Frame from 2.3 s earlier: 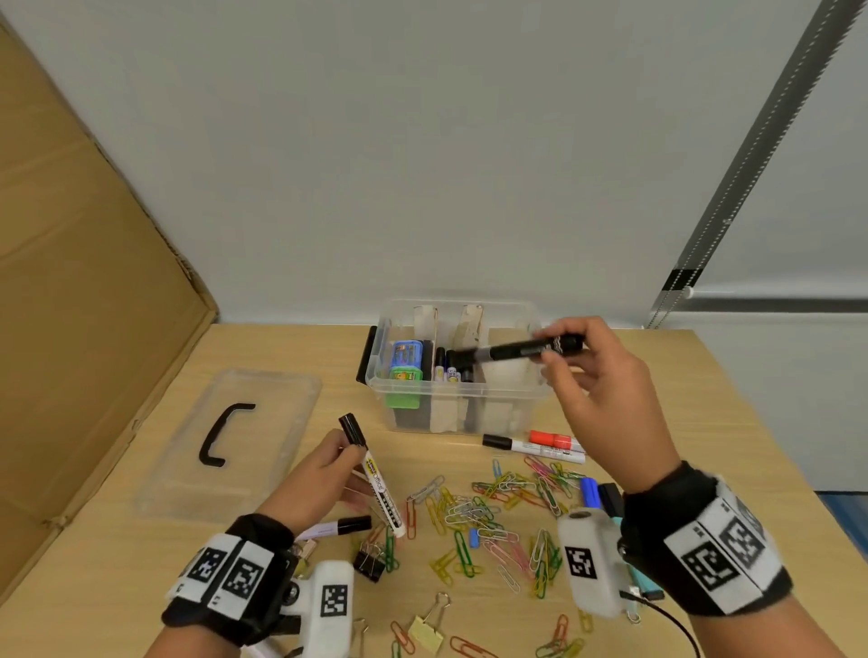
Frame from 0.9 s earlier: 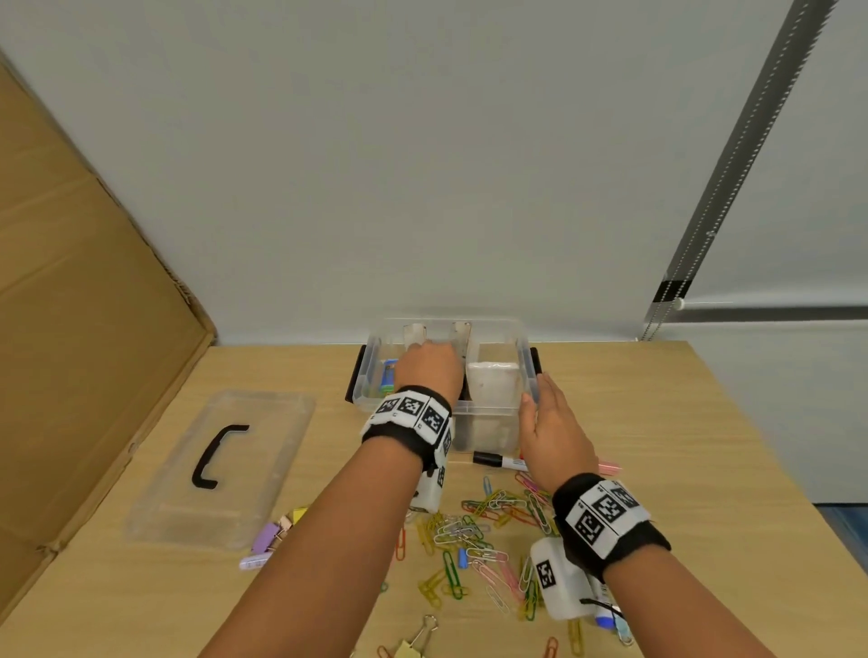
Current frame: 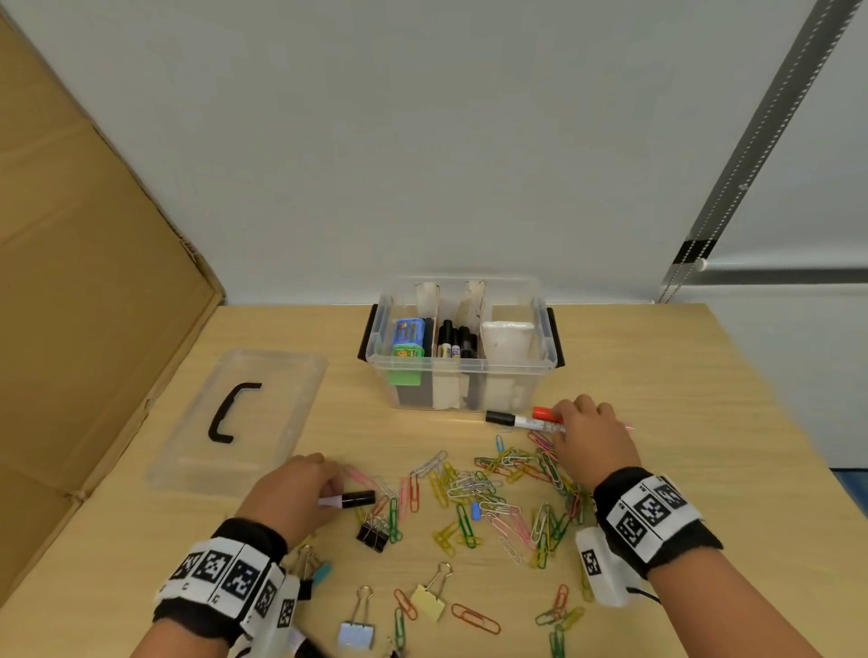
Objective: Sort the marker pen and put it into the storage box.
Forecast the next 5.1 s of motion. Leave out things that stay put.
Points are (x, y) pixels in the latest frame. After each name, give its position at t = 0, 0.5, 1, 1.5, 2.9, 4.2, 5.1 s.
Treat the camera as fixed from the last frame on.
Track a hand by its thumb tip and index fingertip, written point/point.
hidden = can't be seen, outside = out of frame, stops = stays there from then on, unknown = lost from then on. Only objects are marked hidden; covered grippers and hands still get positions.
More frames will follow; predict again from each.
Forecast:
white marker with black cap: (342, 501) (344, 451) (348, 436) (375, 439) hidden hidden hidden
white marker with black cap: (525, 422) (526, 428) (456, 312) hidden hidden hidden hidden
red-capped marker: (549, 415) (549, 415) (549, 415) (549, 415) (549, 415) (579, 427) (282, 639)
blue-capped marker: (611, 541) (611, 541) (611, 541) (611, 541) (611, 541) (595, 543) (171, 472)
teal highlighter with black cap: (641, 548) (641, 548) (641, 548) (641, 548) (641, 548) (603, 522) (172, 449)
lavender marker: (265, 606) (265, 606) (265, 606) (265, 606) (265, 606) (265, 606) (247, 617)
left hand: (336, 497)/(345, 492) (345, 457)/(348, 450) (351, 438)/(354, 437) (367, 457)/(380, 410) (510, 489)/(528, 466) (578, 522)/(604, 510) (250, 439)/(267, 415)
right hand: (558, 425)/(555, 413) (548, 425)/(541, 420) (477, 311)/(470, 304) (526, 351)/(536, 320) (613, 425)/(600, 397) (611, 442)/(611, 438) outside/(318, 623)

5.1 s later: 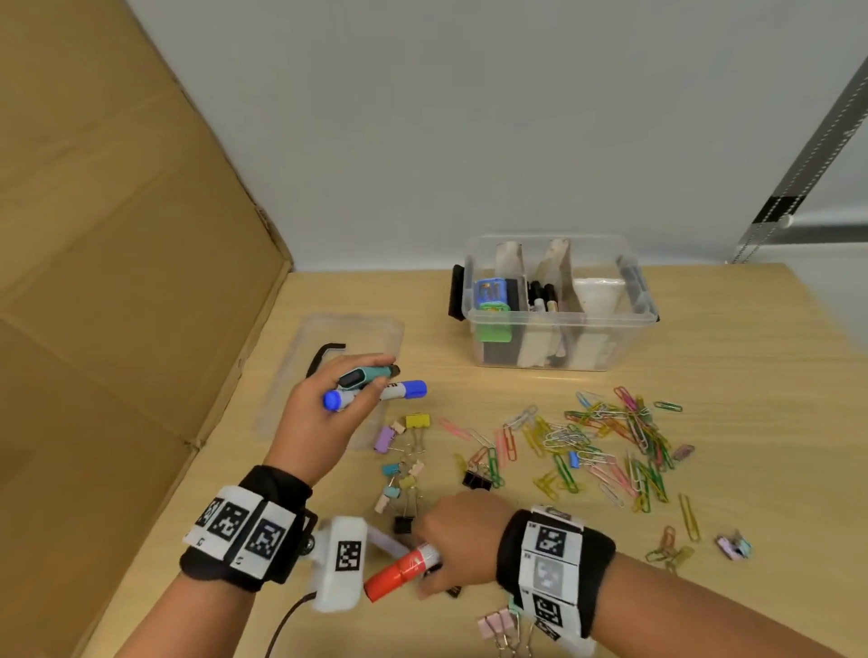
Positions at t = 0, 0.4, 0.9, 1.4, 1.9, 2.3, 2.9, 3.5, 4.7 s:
red-capped marker: (403, 571) (460, 455) (563, 234) (527, 250) (574, 247) (553, 299) stops
blue-capped marker: (376, 393) (369, 371) (415, 358) (421, 353) (426, 354) (430, 355) (514, 307) (543, 277) (529, 286)
teal highlighter with black cap: (368, 374) (364, 356) (405, 347) (406, 348) (411, 350) (417, 352) (438, 300) (444, 345) (545, 275)
lavender marker: (389, 544) (432, 490) (550, 285) (536, 288) (543, 296) (543, 296) hidden hidden hidden
left hand: (381, 383)/(394, 362) (377, 365)/(389, 343) (418, 353)/(431, 333) (422, 353)/(435, 332) (428, 354)/(438, 333) (435, 358)/(448, 331) (454, 307)/(463, 278) (453, 362)/(466, 324) (579, 290)/(562, 299)
right hand: (419, 585)/(439, 556) (473, 459)/(471, 449) (580, 265)/(571, 261) (555, 276)/(548, 270) (582, 226)/(584, 201) (546, 242)/(552, 212) (536, 319)/(515, 298) (534, 248)/(549, 258) (635, 301)/(643, 272)

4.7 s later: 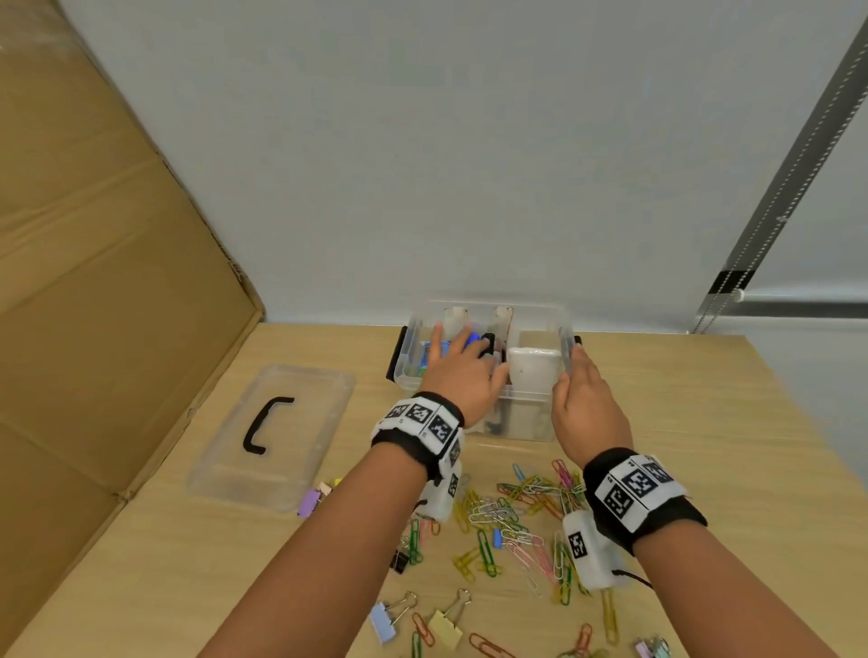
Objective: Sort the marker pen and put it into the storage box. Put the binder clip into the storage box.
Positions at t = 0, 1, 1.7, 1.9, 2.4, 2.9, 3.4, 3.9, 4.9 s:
teal highlighter with black cap: (487, 342) (448, 362) stops
clear plastic storage box: (488, 370) (488, 370) (488, 370) (488, 370) (488, 370) (488, 370) (488, 370) (486, 370) (438, 393)
purple binder clip: hidden (304, 512) (267, 473) (287, 470) (289, 473) (291, 477) (340, 463) (354, 457) hidden
bright yellow binder clip: (343, 483) (343, 483) (380, 470) (399, 468) hidden hidden hidden hidden hidden
small cream binder clip: (322, 490) (322, 490) (322, 490) (322, 490) (324, 490) (320, 477) (375, 463) (389, 454) hidden
small yellow binder clip: hidden hidden (323, 546) (323, 546) (335, 543) (347, 540) stops
left hand: (505, 362)/(498, 367) (314, 515)/(321, 483) (305, 468)/(293, 481) (315, 471)/(313, 469) (331, 492)/(317, 486) (330, 481)/(319, 472) (380, 472)/(372, 465) (397, 464)/(389, 458) (453, 341)/(456, 327)
right hand: (563, 375)/(577, 345) (374, 479)/(349, 465) (384, 478)/(376, 457) (395, 464)/(385, 444) (321, 529)/(333, 509) (354, 519)/(352, 511) (534, 324)/(528, 322) (560, 337)/(572, 322) (502, 374)/(510, 332)

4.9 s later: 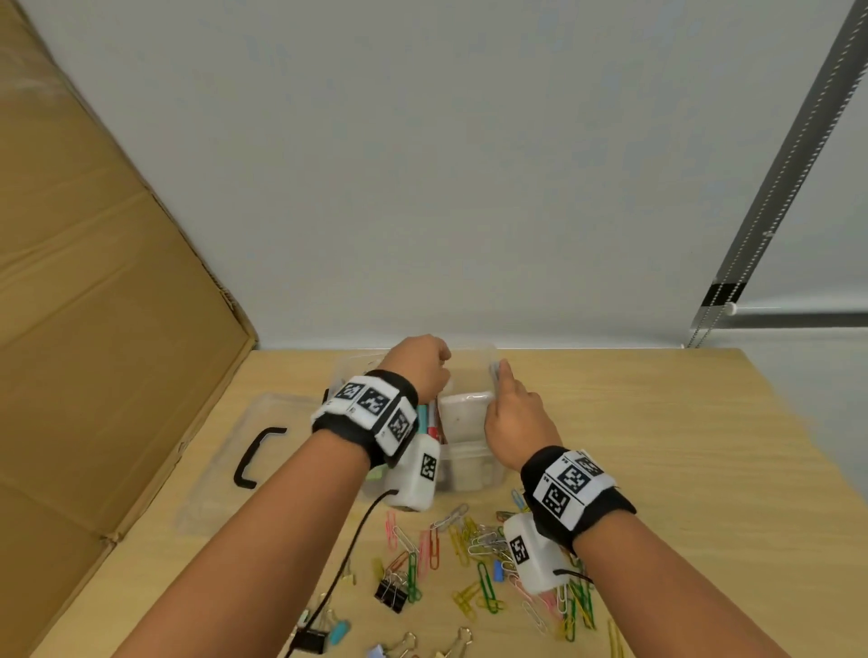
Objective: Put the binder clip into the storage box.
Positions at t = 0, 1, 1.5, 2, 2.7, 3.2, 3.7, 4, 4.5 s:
small light blue binder clip: hidden (293, 614) (294, 610) (274, 589) (282, 497) (313, 503) (444, 379) hidden hidden
left hand: (444, 369)/(447, 354) (291, 635)/(311, 604) (293, 615)/(298, 596) (275, 604)/(278, 587) (281, 511)/(278, 494) (315, 520)/(311, 503) (444, 390)/(442, 375) (455, 370)/(457, 355) (338, 452)/(349, 449)
right hand: (495, 401)/(502, 357) (324, 637)/(332, 600) (362, 568)/(342, 572) (338, 579)/(357, 554) (432, 369)/(456, 377) (484, 370)/(481, 366) (493, 417)/(497, 377) stops

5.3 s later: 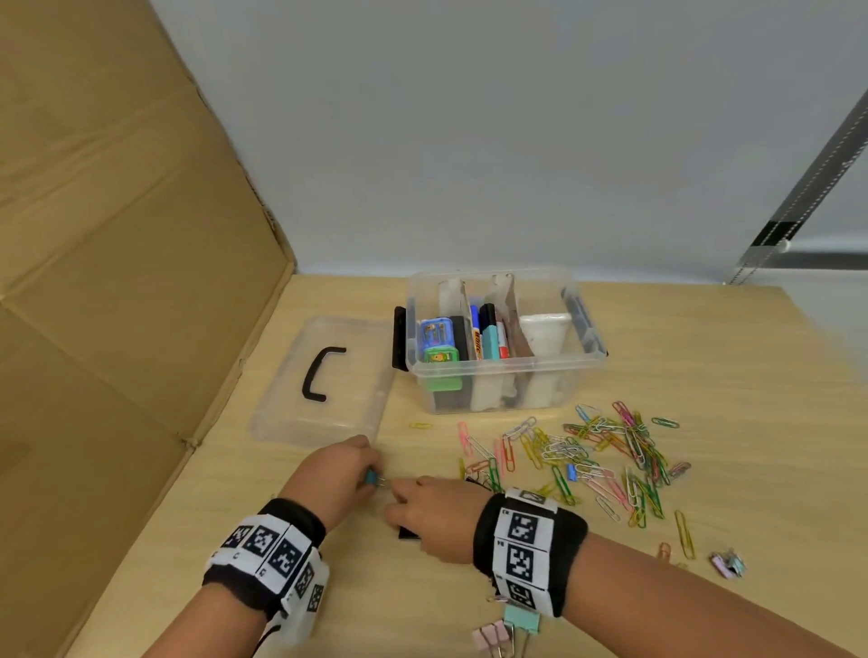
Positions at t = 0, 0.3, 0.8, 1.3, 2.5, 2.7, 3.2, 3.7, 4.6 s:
black binder clip: (407, 532) (447, 490) (568, 415) (557, 258) hidden hidden hidden hidden hidden
black binder clip: hidden hidden (472, 485) (458, 463) hidden hidden hidden hidden hidden
mint green binder clip: (521, 617) (521, 617) (521, 617) (521, 617) (521, 617) (521, 617) (521, 617) (522, 616) (542, 572)
small lilac binder clip: (500, 594) (500, 594) (500, 594) (500, 594) (500, 594) (500, 594) (500, 594) (500, 594) (487, 555)
left hand: (374, 481)/(384, 470) (392, 482)/(393, 483) (489, 489)/(488, 487) (459, 464)/(455, 462) (538, 297)/(547, 299) (543, 287)/(562, 284) (499, 524)/(501, 499) (482, 562)/(480, 547) (492, 565)/(489, 548)
right hand: (421, 523)/(399, 512) (447, 509)/(433, 480) (553, 426)/(543, 413) (553, 266)/(544, 262) (576, 333)/(582, 298) (577, 333)/(583, 297) (575, 352)/(573, 311) (513, 655)/(528, 591) (539, 581)/(540, 559)

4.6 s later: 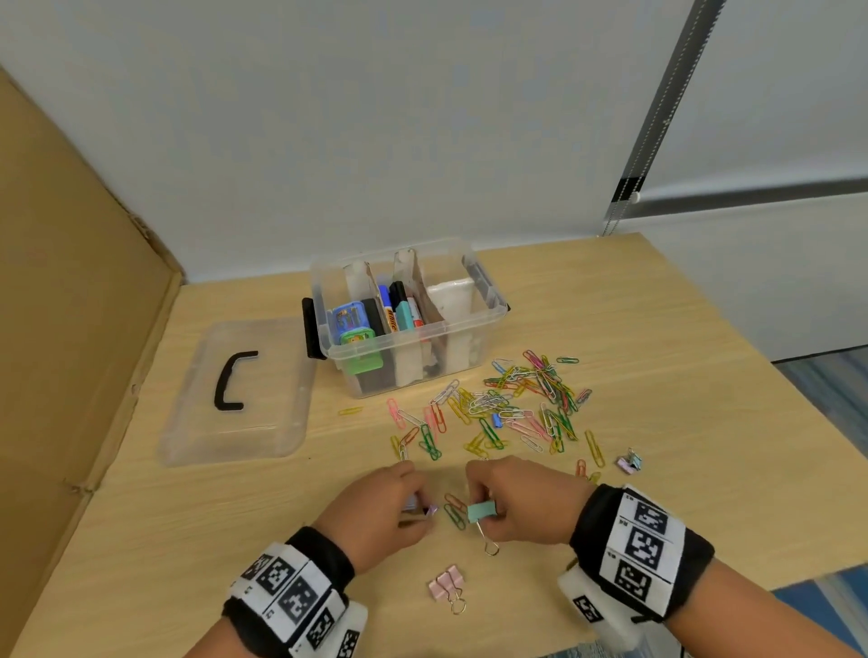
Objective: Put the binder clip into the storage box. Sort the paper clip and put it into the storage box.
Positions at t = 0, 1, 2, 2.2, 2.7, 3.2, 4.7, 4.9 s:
periwinkle binder clip: (411, 505) (383, 457) hidden hidden hidden hidden hidden hidden
pale yellow binder clip: (477, 494) (477, 494) (477, 494) (477, 494) (483, 483) (490, 471) hidden hidden
pink binder clip: (445, 583) (445, 583) (445, 583) (445, 583) (445, 583) (441, 558) hidden hidden
small lilac binder clip: (431, 511) (414, 446) hidden hidden hidden hidden hidden hidden
small pink and blue binder clips: (628, 463) (628, 463) (628, 463) (628, 463) (628, 463) (628, 463) (615, 453) (620, 446)
left hand: (437, 518)/(432, 505) (424, 467)/(417, 461) (457, 268)/(471, 251) (449, 350)/(450, 335) (429, 605)/(478, 544) (457, 579)/(472, 542) (500, 413)/(497, 401) (500, 418)/(490, 407)
right hand: (480, 520)/(478, 500) (478, 282)/(472, 255) (485, 296)/(479, 269) (482, 297)/(485, 265) (473, 497)/(449, 471) (484, 486)/(473, 465) (610, 453)/(602, 433) (614, 456)/(613, 440)

